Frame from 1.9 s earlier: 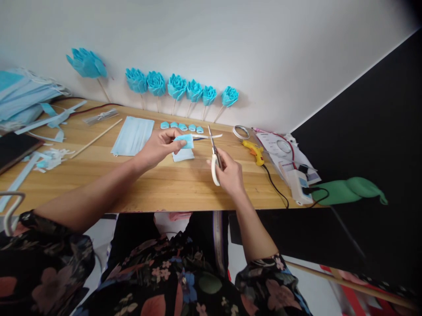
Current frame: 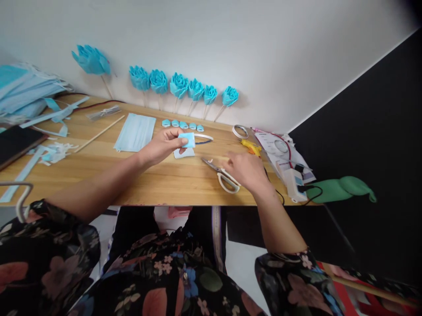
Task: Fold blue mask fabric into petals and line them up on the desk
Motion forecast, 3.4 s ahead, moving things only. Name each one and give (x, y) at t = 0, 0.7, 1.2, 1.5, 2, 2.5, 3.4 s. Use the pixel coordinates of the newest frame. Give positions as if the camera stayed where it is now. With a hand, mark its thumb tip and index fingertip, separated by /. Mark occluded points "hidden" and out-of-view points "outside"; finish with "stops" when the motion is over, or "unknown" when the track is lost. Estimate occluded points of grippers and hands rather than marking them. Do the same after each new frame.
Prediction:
thin white tape roll: (202, 139) (226, 149) stops
small white tape strip: hidden hidden (211, 162) (217, 157) (198, 139) (194, 143) (192, 141)
left hand: (192, 141)/(182, 146) (188, 134)/(186, 137) (191, 138)/(186, 143) (193, 140)/(186, 145) (193, 146)/(189, 150) (193, 147)/(187, 150) (192, 142)/(186, 147)
right hand: (219, 160)/(223, 161) (226, 155)/(223, 150) (213, 161)/(211, 162) (219, 154)/(219, 158) (202, 142)/(198, 141) (197, 147)/(192, 146) (193, 150)/(188, 148)

